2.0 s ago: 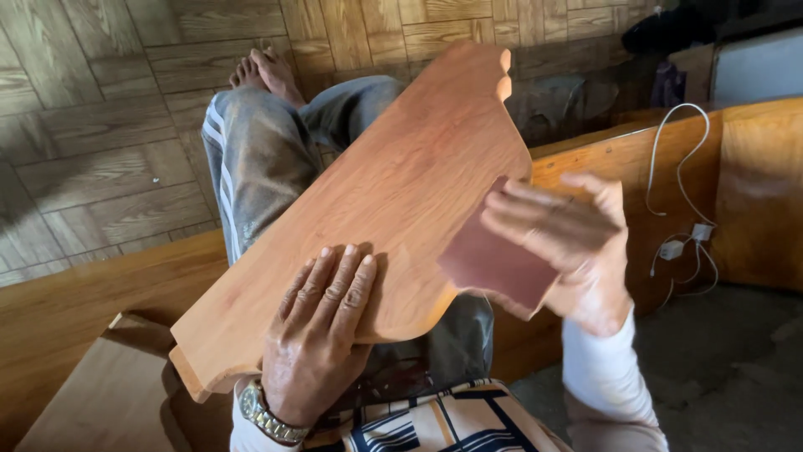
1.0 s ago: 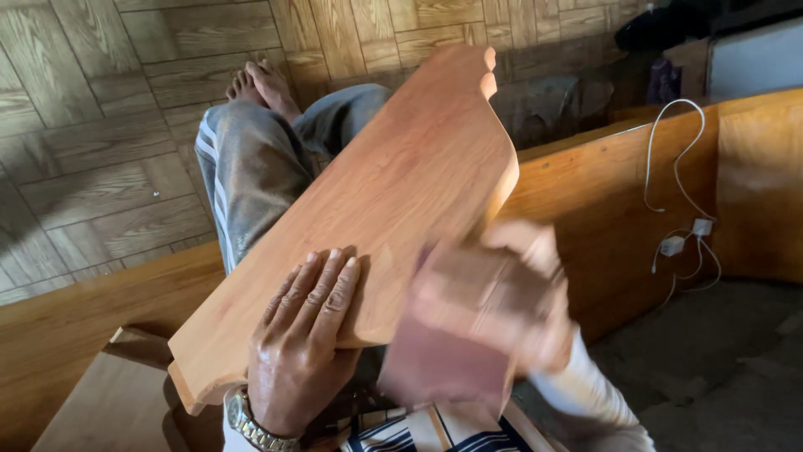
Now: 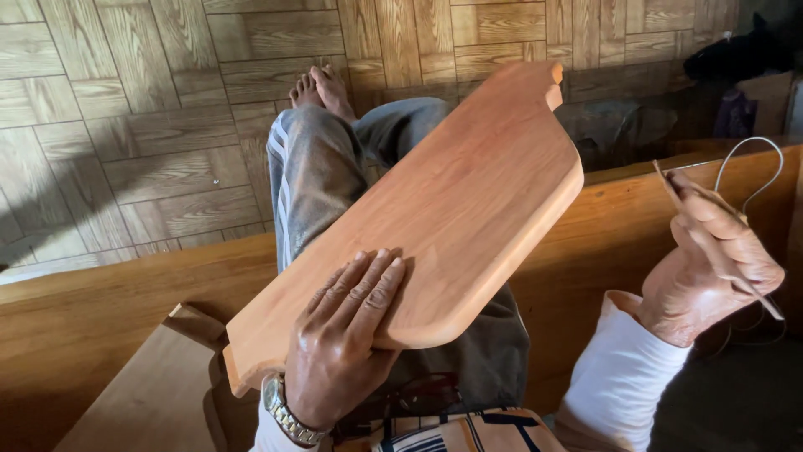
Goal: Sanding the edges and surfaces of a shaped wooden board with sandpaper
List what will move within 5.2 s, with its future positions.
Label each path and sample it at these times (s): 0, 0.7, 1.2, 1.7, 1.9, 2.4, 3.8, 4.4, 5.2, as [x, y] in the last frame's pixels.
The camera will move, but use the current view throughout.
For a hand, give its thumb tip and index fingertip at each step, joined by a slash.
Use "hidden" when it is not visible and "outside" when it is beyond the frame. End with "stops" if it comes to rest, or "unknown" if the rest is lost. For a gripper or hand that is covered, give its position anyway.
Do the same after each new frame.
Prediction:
shaped wooden board: [427, 229] [424, 236] [418, 236] [421, 232] [416, 223] [437, 218] [447, 214] [423, 188] [478, 195]
reddish sandpaper sheet: [715, 239] [592, 111] [589, 103] [579, 95] [583, 95] [595, 116] [547, 341] [437, 296] [626, 178]
left hand: [382, 313]/[403, 264] [434, 330]/[490, 279] [505, 302]/[550, 250] [482, 303]/[500, 243] [504, 246]/[530, 180] [444, 329]/[469, 253] [416, 295]/[410, 235] [390, 276]/[379, 204] [578, 235]/[564, 243]
right hand: [684, 220]/[703, 197] [553, 131]/[555, 108] [554, 128]/[552, 115] [543, 116]/[552, 109] [546, 116]/[554, 108] [561, 134]/[560, 116] [586, 258]/[569, 221] [492, 221]/[490, 247] [572, 178]/[553, 170]

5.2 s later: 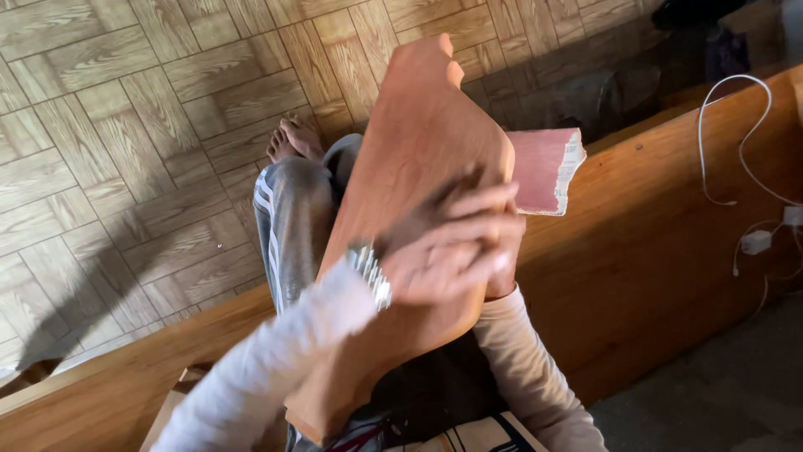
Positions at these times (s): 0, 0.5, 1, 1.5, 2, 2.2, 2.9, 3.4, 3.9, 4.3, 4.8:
shaped wooden board: [401, 220] [425, 232] [385, 196] [295, 184] [196, 239] [272, 235] [343, 230] [385, 261] [354, 290] [374, 274] [341, 235]
reddish sandpaper sheet: [540, 169] [548, 182] [505, 246] [492, 207] [416, 99] [417, 129] [518, 89] [558, 89] [520, 140] [553, 113] [601, 57]
left hand: [492, 238]/[491, 246] [514, 106]/[476, 124] [462, 55]/[419, 88] outside/[273, 56] outside [175, 224]/[167, 200] [273, 306]/[227, 284] [308, 350]/[300, 343] [294, 375]/[305, 358] [341, 355]/[332, 317] [341, 254]/[303, 210]
right hand: [491, 181]/[471, 178] [496, 201]/[488, 209] [452, 289]/[439, 262] [421, 291]/[433, 228] [397, 216]/[359, 84] [401, 202]/[366, 143] [506, 99]/[508, 84] [536, 121]/[578, 96] [533, 165]/[472, 157] [546, 149]/[577, 105] [559, 81]/[605, 47]

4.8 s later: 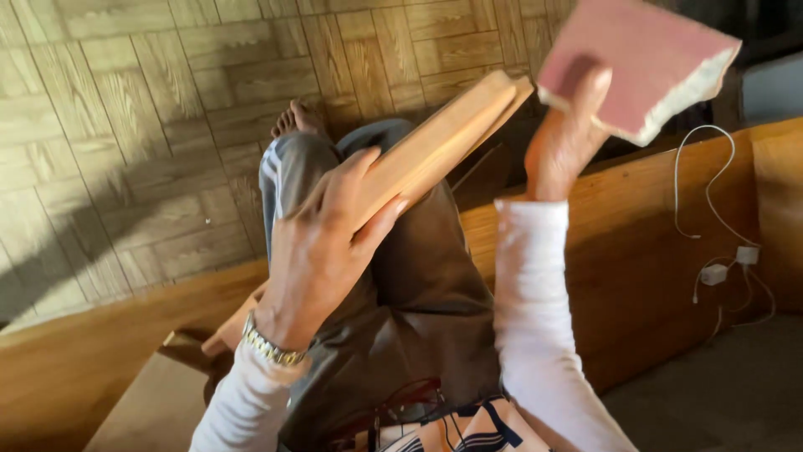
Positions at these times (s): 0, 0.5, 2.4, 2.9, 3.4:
shaped wooden board: [401, 182] [428, 212] [410, 209] [414, 216] [402, 212]
reddish sandpaper sheet: [637, 65] [419, 318] [482, 195] [496, 186] [486, 174]
left hand: [396, 202]/[373, 150] [404, 280]/[409, 223] [403, 253]/[386, 215] [405, 256]/[393, 214] [404, 250]/[378, 211]
right hand: [601, 79]/[638, 60] [427, 292]/[412, 316] [487, 168]/[489, 166] [518, 161]/[503, 149] [475, 169]/[525, 129]

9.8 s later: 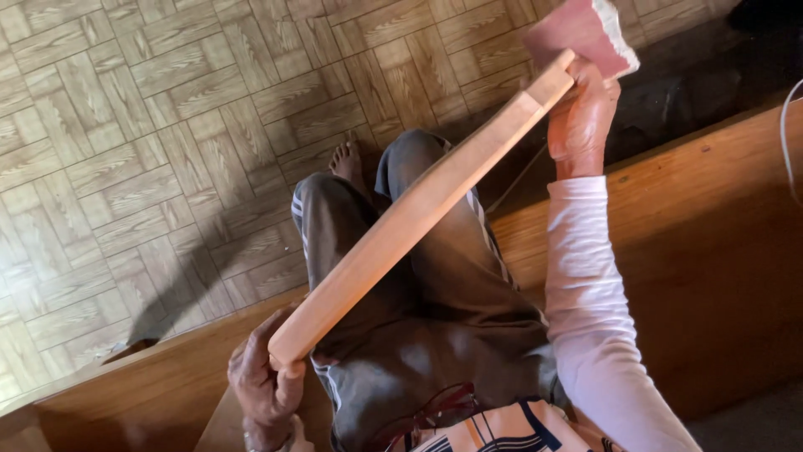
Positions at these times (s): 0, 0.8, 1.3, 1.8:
shaped wooden board: [414, 213] [450, 231] [472, 198] [429, 256]
reddish sandpaper sheet: [581, 40] [604, 65] [598, 66] [572, 82]
left hand: [298, 363]/[290, 314] [453, 296]/[430, 237] [523, 212]/[510, 172] [515, 174]/[516, 159]
right hand: [567, 67]/[572, 66] [585, 99]/[581, 97] [579, 97]/[579, 105] [561, 94]/[550, 57]

